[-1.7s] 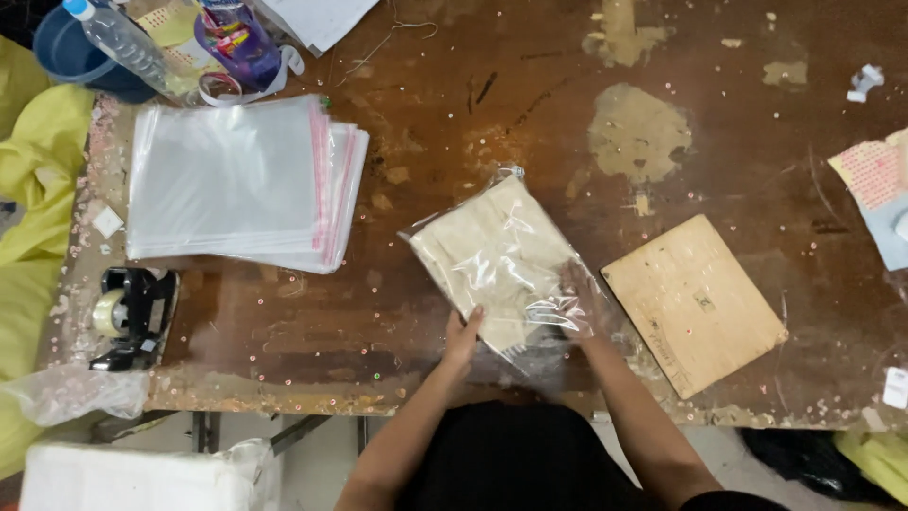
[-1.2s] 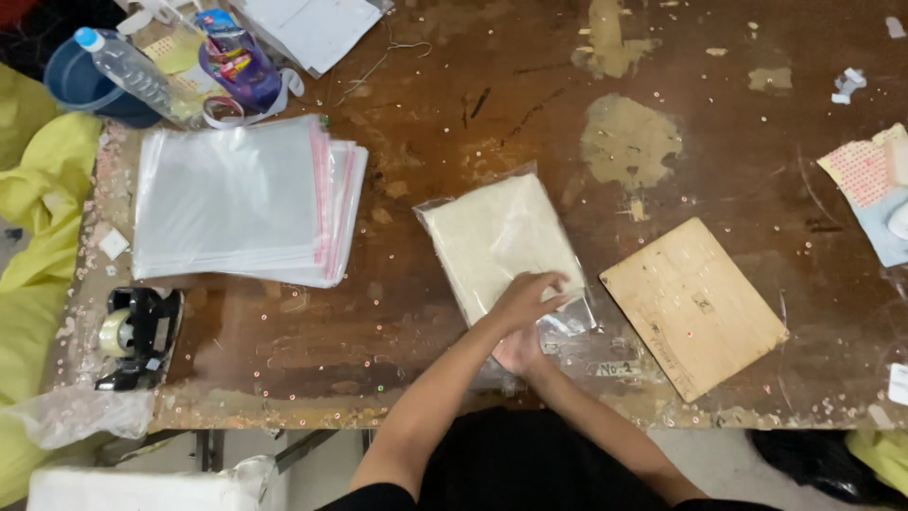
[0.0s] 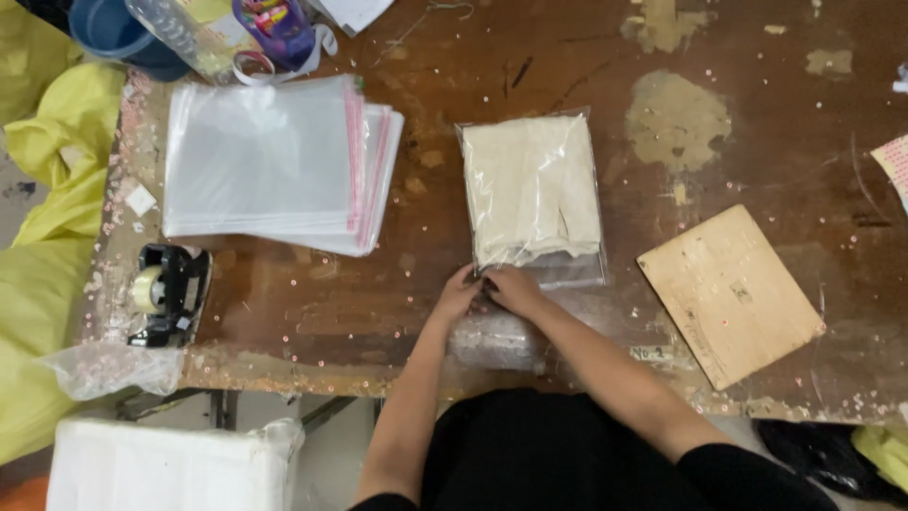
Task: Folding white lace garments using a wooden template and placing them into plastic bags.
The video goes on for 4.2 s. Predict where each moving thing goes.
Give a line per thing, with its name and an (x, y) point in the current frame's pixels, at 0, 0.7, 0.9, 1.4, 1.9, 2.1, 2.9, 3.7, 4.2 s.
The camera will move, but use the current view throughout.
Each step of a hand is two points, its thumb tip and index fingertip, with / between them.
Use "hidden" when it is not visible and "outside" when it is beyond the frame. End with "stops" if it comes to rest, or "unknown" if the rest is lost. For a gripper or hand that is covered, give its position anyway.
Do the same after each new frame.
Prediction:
folded lace garment in clear plastic bag: (532, 194) (528, 202) (528, 202) (525, 204) (517, 220) (520, 218) (531, 242) (534, 216) (622, 115)
left hand: (484, 285)/(480, 268) (451, 258)/(454, 263) (449, 277)/(464, 255) (460, 286)/(458, 281) (463, 267)/(445, 261) (476, 266)/(464, 266) (540, 241)/(533, 214) (539, 216)/(540, 193) (540, 272)/(538, 253)
right hand: (488, 292)/(483, 283) (653, 454)/(654, 457) (658, 404)/(662, 401) (582, 289)/(584, 286) (586, 265)/(590, 266) (559, 288)/(566, 261) (552, 248)/(551, 226) (547, 225)/(548, 205) (672, 125)/(689, 131)

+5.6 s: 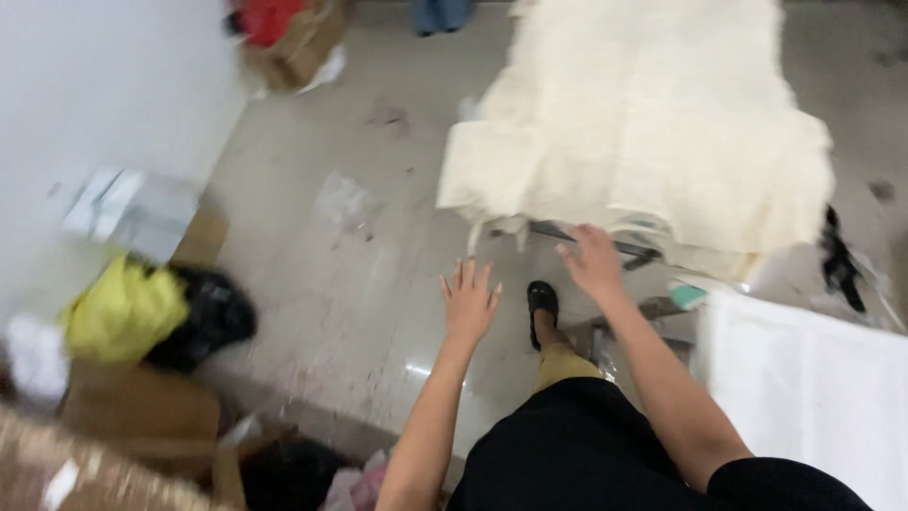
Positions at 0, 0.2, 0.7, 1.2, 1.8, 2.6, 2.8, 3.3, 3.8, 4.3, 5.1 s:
white lace blouse: (638, 121) (638, 121) (631, 97) (639, 81) (644, 64) (337, 288) (308, 464) outside outside outside outside
left hand: (497, 288)/(487, 268) (538, 187)/(533, 171) (551, 13)/(536, 31) outside outside outside outside unknown
right hand: (559, 248)/(566, 233) (685, 171)/(696, 163) (752, 78)/(771, 83) (777, 28)/(783, 37) outside (362, 24)/(368, 22) (270, 192)/(251, 178) outside outside outside outside

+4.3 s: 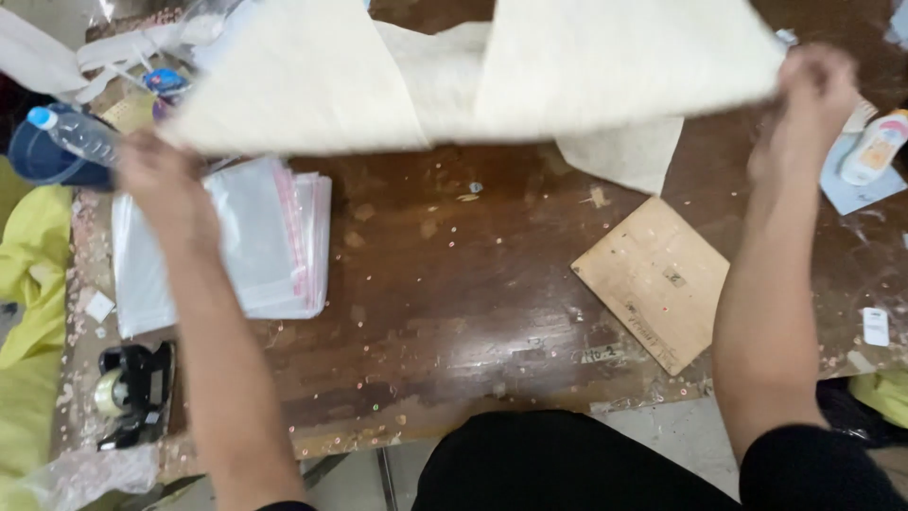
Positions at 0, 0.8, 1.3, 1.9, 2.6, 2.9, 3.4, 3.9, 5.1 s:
square wooden template board: (661, 284) (661, 284) (661, 284) (661, 284) (661, 284) (661, 284) (691, 270) (599, 137) (466, 140)
white lace blouse: (461, 78) (507, 222) (507, 231) stops
left hand: (183, 144)/(163, 120) (352, 340)/(351, 340) (469, 313)/(466, 290) (505, 315)/(510, 288) (513, 319)/(516, 292) (513, 321)/(516, 296) (509, 315)/(512, 293) (450, 246)/(455, 236) (379, 300)/(354, 299)
right hand: (778, 70)/(799, 60) (671, 296)/(678, 293) (539, 264)/(543, 257) (468, 180)/(470, 182) (645, 441)/(647, 455) (673, 342)/(700, 359) (699, 328)/(696, 338) (633, 87)/(639, 76) (445, 194)/(452, 173)

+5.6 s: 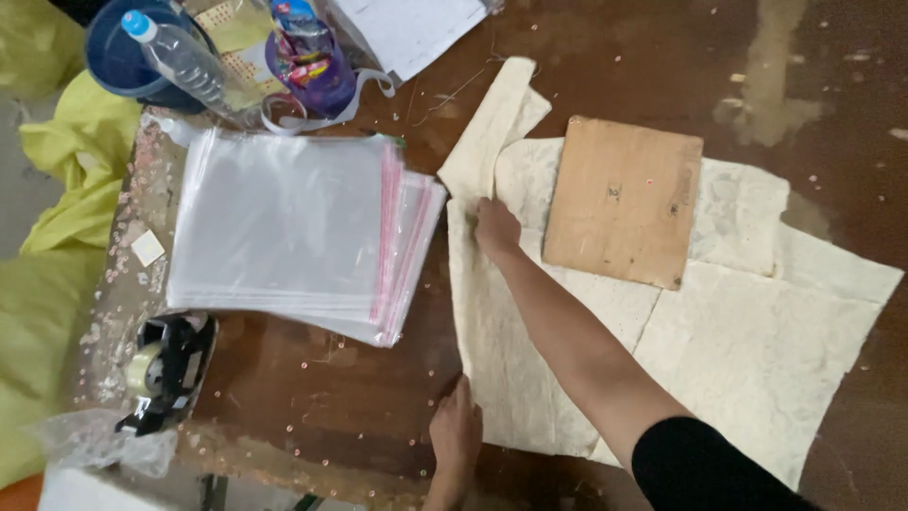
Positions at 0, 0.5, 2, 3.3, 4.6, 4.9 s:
white lace blouse: (638, 312) (673, 320) (677, 312) (661, 319) (611, 296) (604, 296)
left hand: (471, 408)/(466, 381) (601, 457)/(627, 417) (573, 447)/(569, 432) (575, 390)/(568, 379) (587, 449)/(576, 458) (579, 455)/(581, 423)
right hand: (484, 216)/(477, 212) (707, 326)/(717, 323) (642, 265)/(653, 255) (634, 437)/(630, 413) (557, 296)/(546, 272) (591, 287)/(590, 278)

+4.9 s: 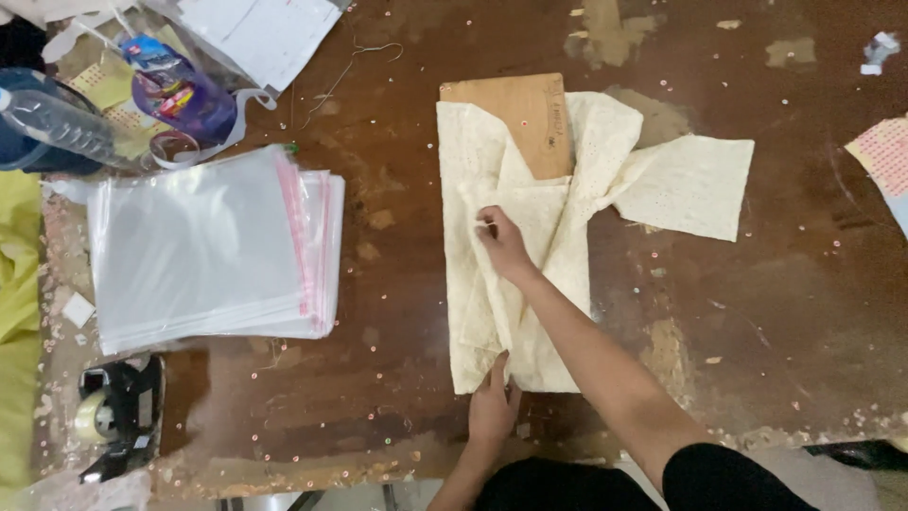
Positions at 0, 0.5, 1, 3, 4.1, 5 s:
white lace blouse: (522, 244) (524, 249) (512, 247) (508, 224) (514, 246) (513, 244)
left hand: (511, 385)/(506, 355) (523, 365)/(517, 350) (511, 370)/(510, 354) (553, 202)/(546, 188) (517, 229)/(515, 202) (496, 318)/(508, 305)
right hand: (484, 233)/(481, 225) (624, 176)/(620, 180) (463, 254)/(461, 229) (563, 207)/(548, 169) (536, 304)/(533, 277) (590, 247)/(592, 219)

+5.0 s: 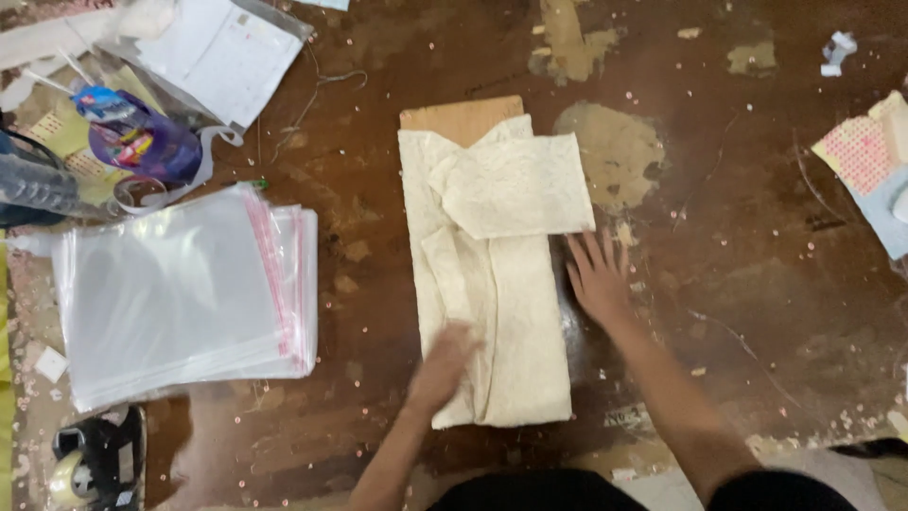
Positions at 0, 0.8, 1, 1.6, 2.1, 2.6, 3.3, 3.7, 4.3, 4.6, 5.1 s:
square wooden template board: (463, 118) (463, 118) (463, 118) (511, 430) (515, 424) (525, 416) (721, 360) (737, 303) stops
white lace blouse: (488, 273) (482, 271) (477, 267) (492, 339) (487, 347) (497, 346) (502, 340) (499, 341) (514, 355) (485, 345) (392, 323)
left hand: (475, 349)/(487, 334) (425, 269)/(419, 265) (417, 255)/(405, 259) (412, 369)/(424, 360) (439, 374)/(428, 361) (524, 348)/(525, 316) (528, 346)/(528, 328) (466, 377)/(437, 375) (550, 424)/(541, 379) (355, 352)/(351, 345) (274, 320)/(277, 324)
right hand: (567, 269)/(568, 240) (537, 256)/(542, 257) (528, 244)/(542, 248) (560, 315)/(552, 292) (491, 330)/(496, 293) (523, 421)/(518, 428) (757, 444)/(774, 443) (535, 338)/(554, 320) (502, 374)/(532, 342) (479, 356)/(511, 338) (405, 339)/(422, 313)

